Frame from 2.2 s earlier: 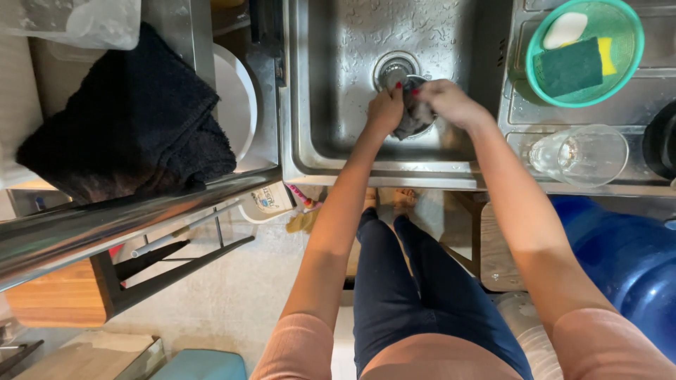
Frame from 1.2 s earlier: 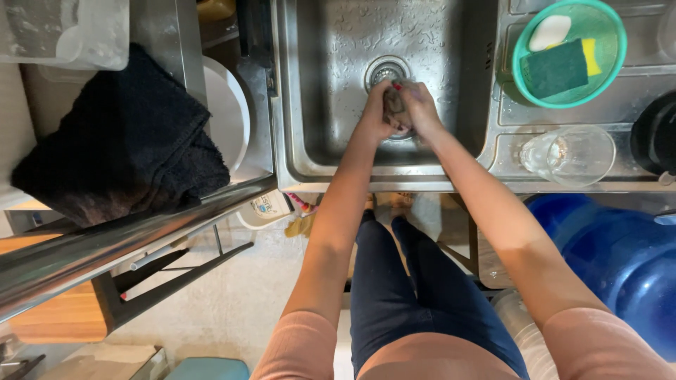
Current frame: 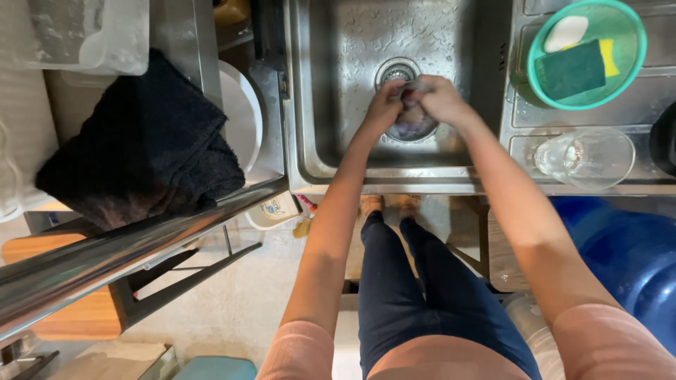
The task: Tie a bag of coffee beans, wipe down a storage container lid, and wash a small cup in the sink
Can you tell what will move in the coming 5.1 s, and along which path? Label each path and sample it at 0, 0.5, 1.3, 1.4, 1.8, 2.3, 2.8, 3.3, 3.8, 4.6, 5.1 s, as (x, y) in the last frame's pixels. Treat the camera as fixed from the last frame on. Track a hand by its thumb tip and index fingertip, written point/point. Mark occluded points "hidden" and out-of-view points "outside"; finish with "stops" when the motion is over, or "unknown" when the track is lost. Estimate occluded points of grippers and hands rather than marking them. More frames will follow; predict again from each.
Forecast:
gray wet cloth: (410, 109) (413, 108) (398, 89) (404, 89) (396, 110) (407, 108) (411, 105) (400, 97) (416, 114) (408, 117) (407, 110)
left hand: (405, 102)/(408, 81) (406, 115)/(405, 91) (396, 80)/(403, 84) (393, 84)/(402, 89) (384, 94)/(380, 88) (402, 95)/(395, 89) (405, 84)/(415, 93) (396, 90)/(388, 92) (396, 98)/(398, 89) (405, 94)/(405, 103) (405, 126)/(406, 126)
right hand: (413, 99)/(411, 96) (432, 89)/(428, 84) (384, 87)/(395, 73) (393, 79)/(400, 78) (395, 91)/(402, 101) (413, 109)/(419, 114) (413, 89)/(415, 91) (398, 95)/(400, 101) (417, 108)/(406, 98) (412, 86)/(411, 90) (411, 101)/(408, 92)

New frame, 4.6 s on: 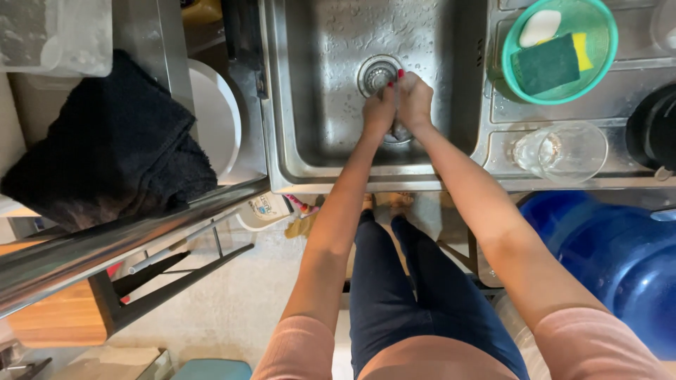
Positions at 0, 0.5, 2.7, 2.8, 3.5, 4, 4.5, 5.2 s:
gray wet cloth: (397, 111) (396, 104) (403, 87) (388, 102) (384, 109) (401, 87) (381, 104) (399, 75)
left hand: (392, 87)/(394, 97) (395, 121)/(396, 121) (384, 73)/(388, 82) (395, 76)/(388, 92) (400, 100)/(399, 95) (380, 71)/(383, 80) (402, 76)/(402, 89) (386, 86)/(394, 88)
right hand: (400, 80)/(399, 84) (400, 95)/(397, 86) (424, 54)/(416, 60) (394, 78)/(402, 90) (398, 68)/(397, 71) (431, 34)/(408, 50) (371, 93)/(377, 104) (426, 35)/(417, 32)

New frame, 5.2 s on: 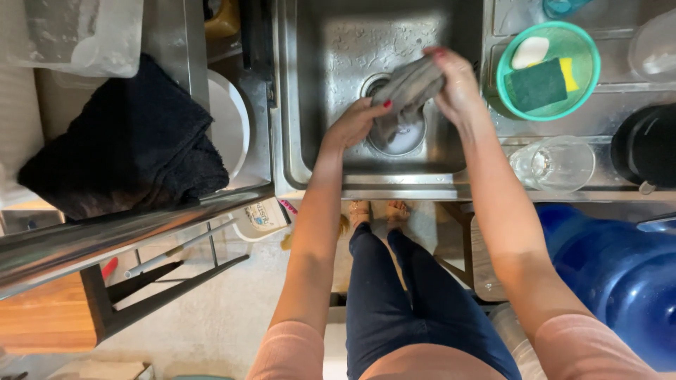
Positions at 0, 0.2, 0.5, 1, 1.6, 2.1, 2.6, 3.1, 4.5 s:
gray wet cloth: (405, 95) (408, 99) (401, 115) (400, 124) (413, 102) (391, 117) (394, 109) (398, 105) (389, 122)
left hand: (392, 104)/(399, 107) (391, 89)/(400, 97) (408, 88)/(415, 99) (407, 94)/(409, 96) (397, 97)/(403, 105) (411, 100)/(418, 102) (406, 124)/(406, 100) (390, 84)/(402, 96) (394, 90)/(389, 104)
right hand: (431, 59)/(423, 56) (430, 72)/(406, 66) (393, 92)/(399, 101) (413, 76)/(424, 84) (444, 77)/(435, 81) (387, 110)/(386, 111) (391, 100)/(396, 103) (417, 76)/(413, 85) (391, 96)/(383, 108)

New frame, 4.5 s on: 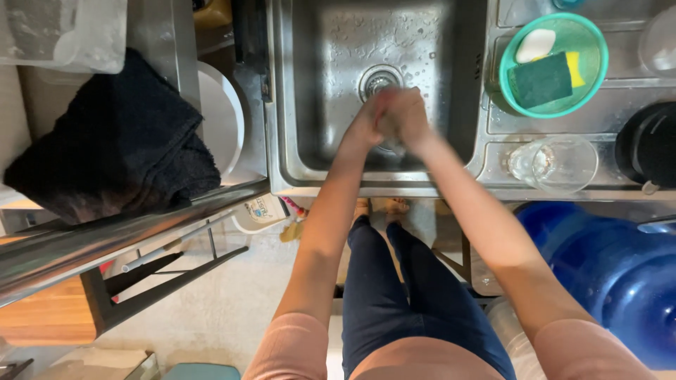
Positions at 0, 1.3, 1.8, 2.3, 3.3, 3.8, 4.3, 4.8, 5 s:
gray wet cloth: (389, 118) (407, 93) (387, 105) (377, 109) (420, 102) (402, 108) (395, 120) stops
left hand: (395, 84)/(389, 100) (387, 79)/(406, 86) (401, 78)/(406, 92) (383, 81)/(371, 84) (402, 96)/(400, 100) (410, 106)/(409, 107) (399, 98)/(405, 99) (411, 91)/(413, 97) (413, 89)/(413, 97)
right hand: (391, 92)/(383, 104) (433, 62)/(413, 52) (373, 97)/(386, 103) (393, 139)/(390, 118) (438, 82)/(442, 64) (407, 115)/(410, 93) (419, 80)/(401, 91) (393, 89)/(393, 98) (398, 80)/(401, 92)

